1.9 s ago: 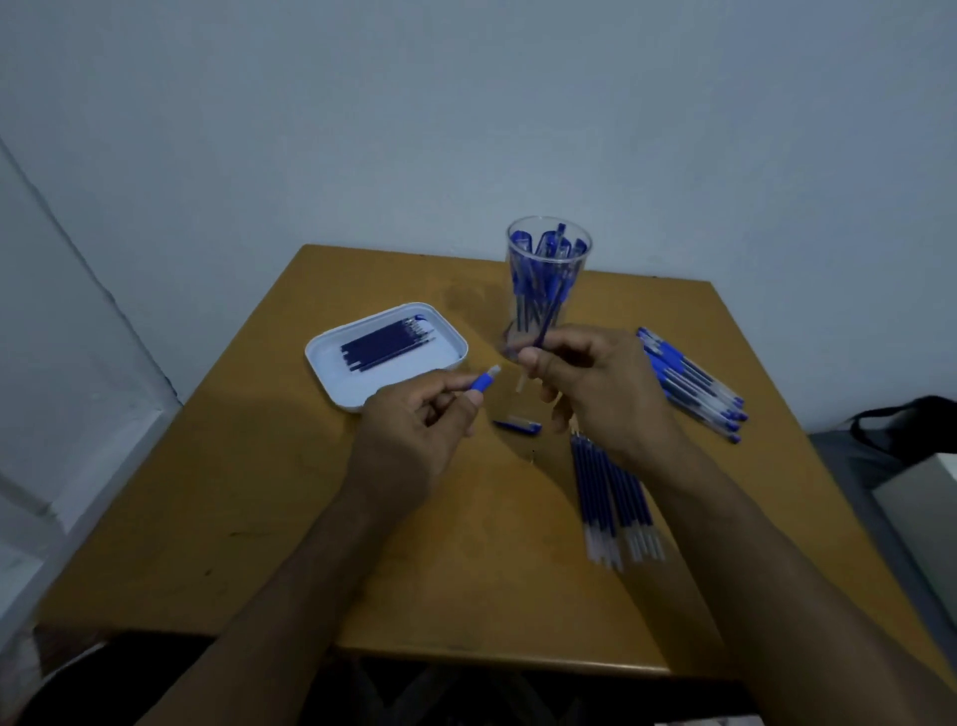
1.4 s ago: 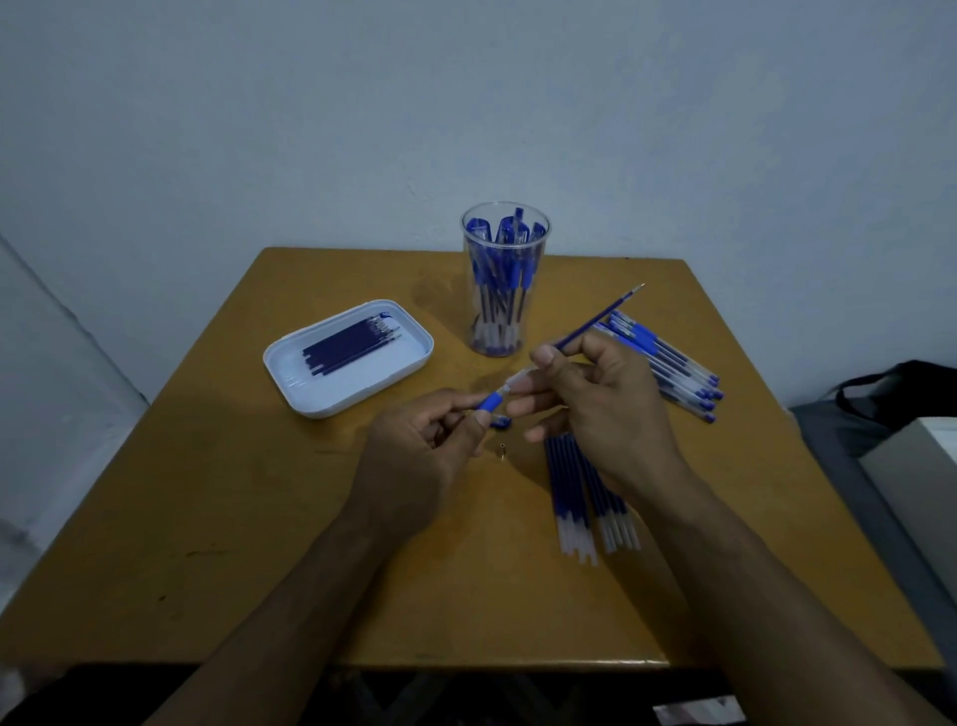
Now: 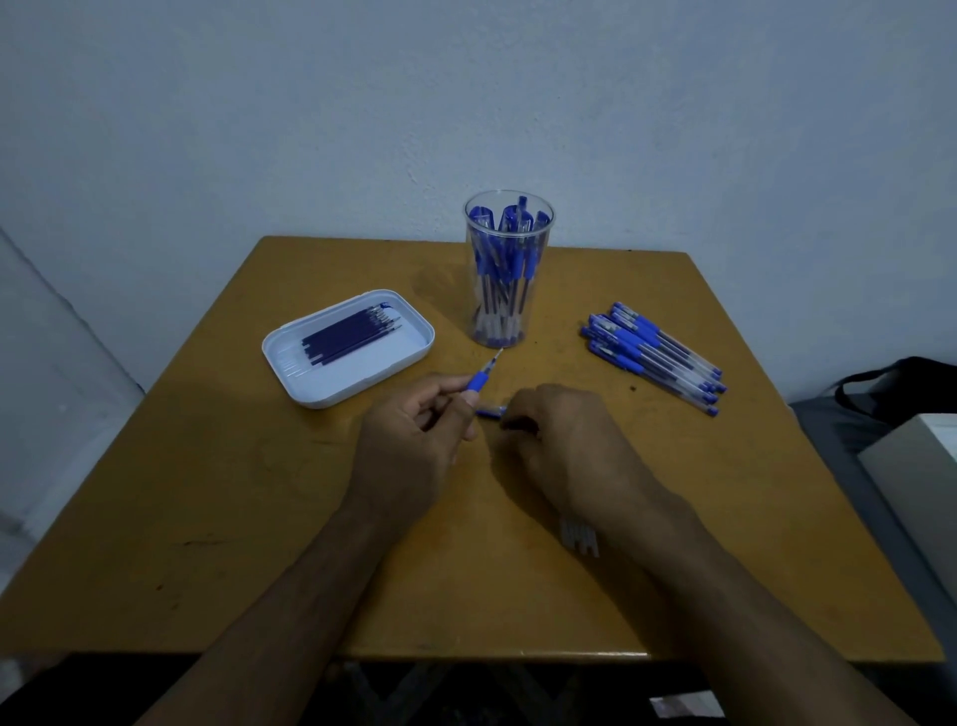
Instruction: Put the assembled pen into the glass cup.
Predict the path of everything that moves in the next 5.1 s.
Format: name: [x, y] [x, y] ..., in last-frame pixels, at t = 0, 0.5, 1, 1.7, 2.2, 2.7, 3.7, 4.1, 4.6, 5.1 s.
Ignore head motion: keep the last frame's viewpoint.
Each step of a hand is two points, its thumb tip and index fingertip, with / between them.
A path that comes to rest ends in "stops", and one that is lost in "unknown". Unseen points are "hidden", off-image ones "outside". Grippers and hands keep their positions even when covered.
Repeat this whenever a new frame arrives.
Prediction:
clear pen with blue grip: [474, 386] [496, 410] [502, 417] [500, 416] [499, 418] [427, 364] [489, 394] [494, 399] [494, 406] [498, 409]
pen cap with blue clip: [492, 413] [492, 413] [492, 413] [492, 413] [492, 413] [492, 413] [554, 355] [557, 357] [533, 378] [531, 388]
small metal pen tip: hidden [539, 377] [532, 397] [525, 398] [523, 400] [442, 334] [518, 369] [522, 377] hidden hidden
left hand: [468, 395]/[477, 379] [491, 418]/[501, 394] [497, 425]/[507, 396] [495, 425]/[503, 395] [498, 428]/[502, 394] [423, 371]/[426, 356] [479, 408]/[490, 373] [484, 415]/[494, 379] [488, 419]/[498, 381] [485, 424]/[497, 392]
right hand: [510, 423]/[500, 418] [545, 375]/[535, 372] [533, 362]/[542, 416] [525, 366]/[533, 414] [528, 393]/[524, 399] [509, 386]/[507, 366] [564, 350]/[569, 337] [566, 353]/[568, 335] [539, 378]/[538, 362] [519, 392]/[536, 370]

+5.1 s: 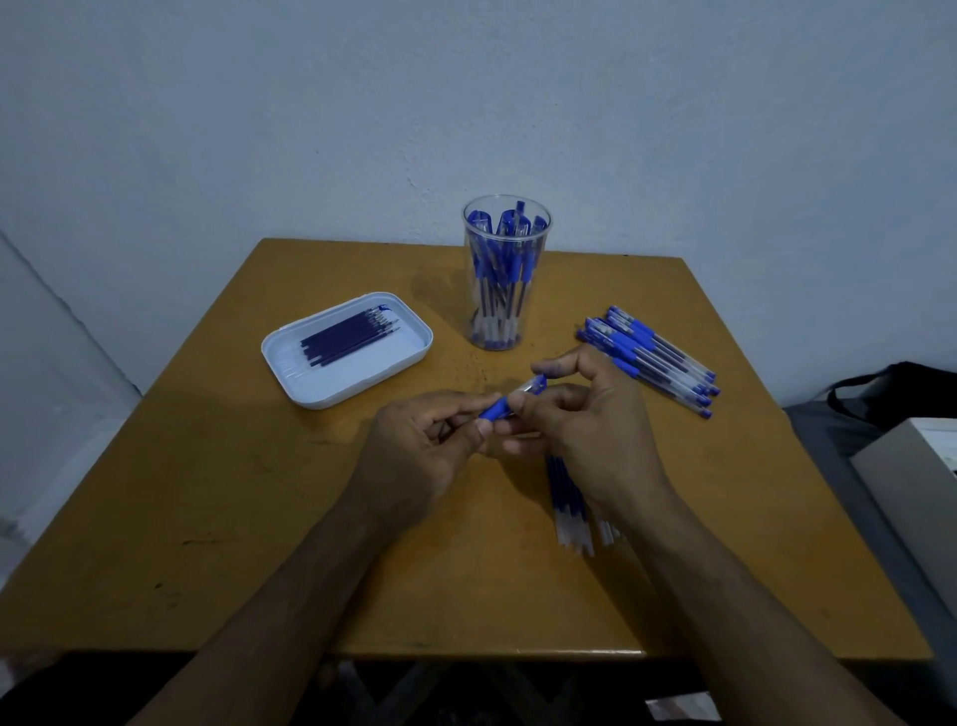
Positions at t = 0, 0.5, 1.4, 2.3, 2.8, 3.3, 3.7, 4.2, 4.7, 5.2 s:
clear pen with blue grip: [495, 410] [544, 344] [501, 225] hidden hidden hidden hidden hidden hidden hidden
clear pen with blue grip: hidden hidden hidden hidden hidden hidden [630, 365] [590, 404] [490, 440] [491, 442]
pen cap with blue clip: [528, 389] [605, 302] [508, 161] hidden hidden hidden hidden hidden hidden hidden
pen cap with blue clip: hidden hidden hidden hidden hidden hidden hidden [546, 336] [522, 417] [528, 421]
left hand: [483, 425]/[495, 393] [466, 398]/[471, 368] [496, 394]/[494, 363] [497, 392]/[494, 362] [499, 392]/[495, 360] [498, 394]/[494, 362] [499, 394]/[497, 360] [467, 391]/[474, 380] [487, 439]/[493, 439] [494, 448]/[505, 451]
right hand: [516, 393]/[533, 372] [591, 309]/[613, 280] [510, 150]/[506, 142] [605, 327]/[597, 329] [609, 359]/[607, 355] [598, 363]/[605, 353] [599, 363]/[603, 352] [547, 344]/[542, 357] [520, 416]/[509, 423] [520, 427]/[510, 419]

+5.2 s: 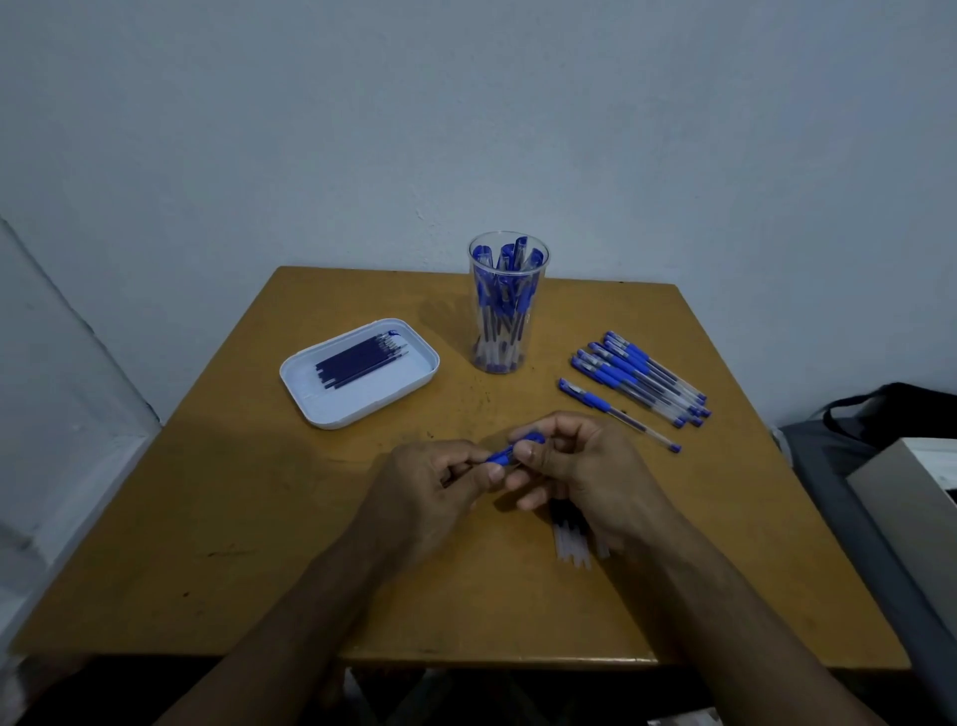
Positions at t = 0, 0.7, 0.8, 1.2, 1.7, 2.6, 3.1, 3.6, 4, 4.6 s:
clear pen with blue grip: [493, 461] [485, 452] [474, 437] [450, 418] [468, 430] [484, 458] [486, 457] [475, 442] [452, 420] [472, 436]
pen cap with blue clip: [528, 442] [532, 419] [543, 407] [492, 455] stops
small metal pen tip: hidden [509, 437] [496, 417] [467, 393] [491, 406] [514, 447] [517, 438] [532, 418] [487, 478] [489, 480]
left hand: [497, 467]/[507, 470] [490, 454]/[504, 450] [475, 440]/[488, 437] [448, 424]/[457, 414] [465, 439]/[474, 408] [488, 463]/[493, 431] [487, 461]/[496, 431] [474, 451]/[480, 423] [448, 428]/[453, 410] [471, 449]/[479, 417]
right hand: [520, 447]/[512, 440] [534, 414]/[527, 416] [546, 399]/[535, 394] [495, 463]/[487, 440] [515, 411]/[506, 433] [509, 429]/[512, 453] [516, 442]/[508, 425] [534, 415]/[526, 413] [484, 467]/[481, 457] [494, 428]/[484, 425]

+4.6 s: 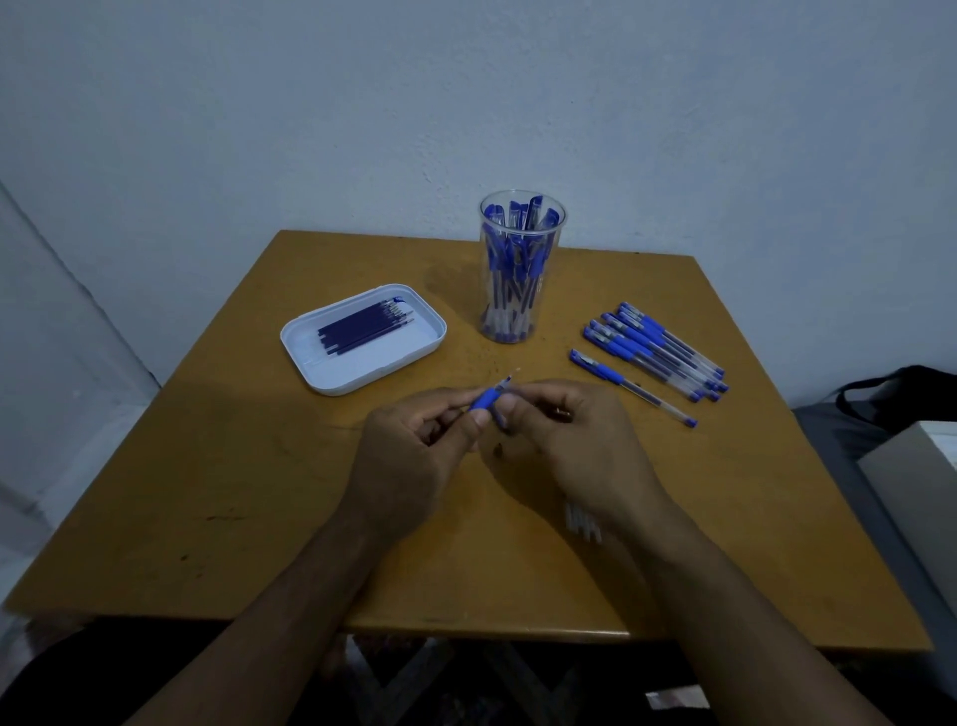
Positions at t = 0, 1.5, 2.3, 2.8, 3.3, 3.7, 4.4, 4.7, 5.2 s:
clear pen with blue grip: [481, 403] [491, 418] [484, 409] [274, 333] [224, 318] [236, 322] [387, 347] [457, 390] [498, 412]
blue ink refill: [501, 386] [627, 465] [621, 464] hidden hidden hidden hidden hidden hidden
blue ink refill: hidden hidden hidden hidden hidden [361, 345] [451, 349] [539, 362] [604, 346]
left hand: [480, 417]/[489, 384] [489, 428]/[492, 395] [485, 417]/[489, 383] [276, 333]/[278, 320] [225, 319]/[224, 307] [235, 325]/[239, 312] [386, 355]/[392, 335] [456, 399]/[465, 374] [492, 422]/[505, 397]
right hand: [504, 395]/[493, 392] [620, 418]/[611, 428] [604, 419]/[609, 401] [397, 341]/[385, 328] [370, 350]/[348, 337] [358, 342]/[351, 340] [451, 357]/[432, 348] [529, 381]/[522, 385] [583, 354]/[574, 364]

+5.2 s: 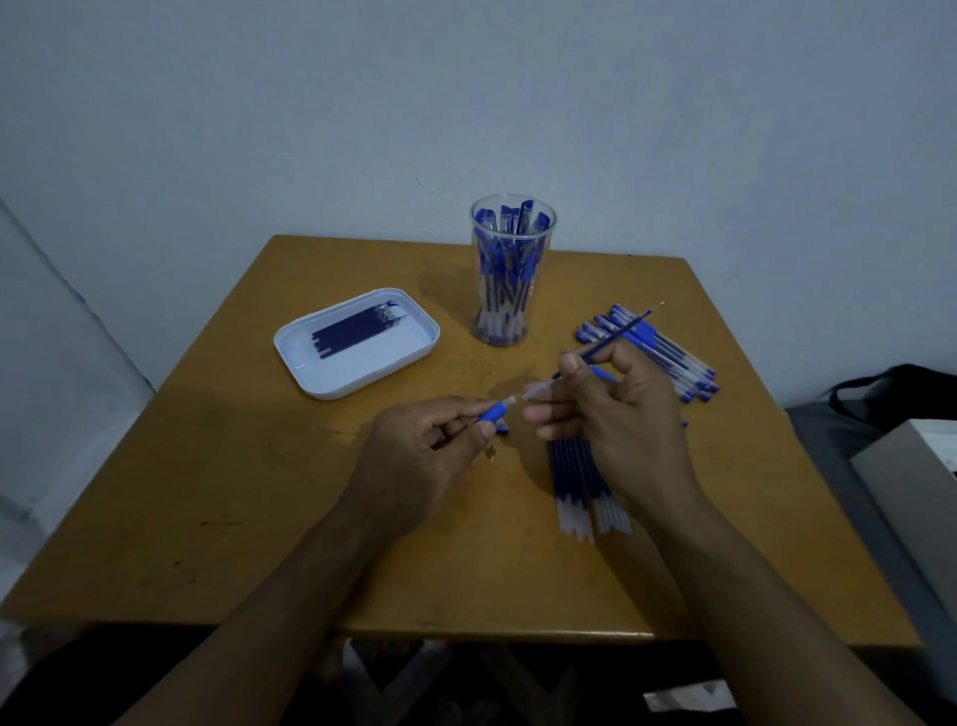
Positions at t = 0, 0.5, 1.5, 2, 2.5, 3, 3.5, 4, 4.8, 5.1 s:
clear pen with blue grip: [490, 415] [489, 414] [488, 417] [450, 379] [494, 421] [495, 427] [496, 427] [497, 428] [496, 434] [427, 371]
blue ink refill: [594, 349] [581, 354] [512, 400] [460, 362] hidden hidden hidden hidden hidden hidden
small metal pen tip: [490, 454] [490, 454] [490, 454] [515, 424] [541, 392] [528, 408] [523, 411] [522, 414] [526, 420] [443, 343]
left hand: [484, 425]/[497, 400] [484, 426]/[495, 400] [483, 427]/[496, 401] [444, 389]/[453, 376] [488, 430]/[498, 403] [492, 433]/[504, 407] [493, 432]/[504, 408] [494, 433]/[503, 407] [497, 437]/[504, 404] [427, 379]/[431, 364]
right hand: [573, 357]/[564, 366] [563, 358]/[554, 365] [516, 394]/[507, 411] [494, 448]/[481, 431] [548, 390]/[539, 388] [536, 407]/[525, 404] [524, 402]/[524, 402] [525, 406]/[521, 415] [525, 408]/[528, 422] [498, 408]/[495, 368]

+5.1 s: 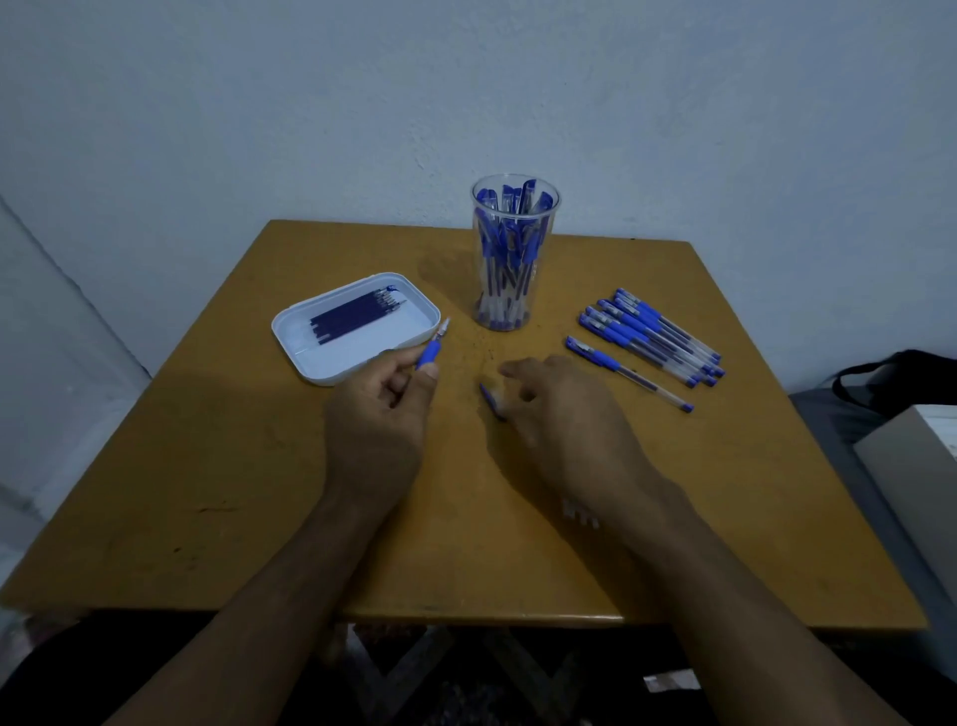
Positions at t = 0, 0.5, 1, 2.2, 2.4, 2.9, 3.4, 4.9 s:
clear pen with blue grip: [428, 355] [443, 365] [475, 384] [488, 397] [486, 395] [559, 301] [544, 154] hidden
pen cap with blue clip: [492, 401] [503, 401] [531, 361] [522, 371] [522, 367] [645, 230] [605, 27] hidden
small metal pen tip: [444, 326] [464, 338] [502, 360] hidden hidden hidden hidden hidden
left hand: [428, 363]/[432, 348] [443, 372]/[446, 350] [474, 392]/[482, 366] [482, 406]/[492, 374] [482, 404]/[492, 378] [459, 374]/[470, 351] [501, 376]/[501, 346] [501, 374]/[499, 341]
right hand: [500, 393]/[497, 352] [505, 406]/[493, 382] [536, 359]/[545, 341] [525, 375]/[524, 351] [505, 384]/[523, 346] [601, 267]/[636, 223] [573, 111]/[594, 46] [584, 345]/[595, 346]

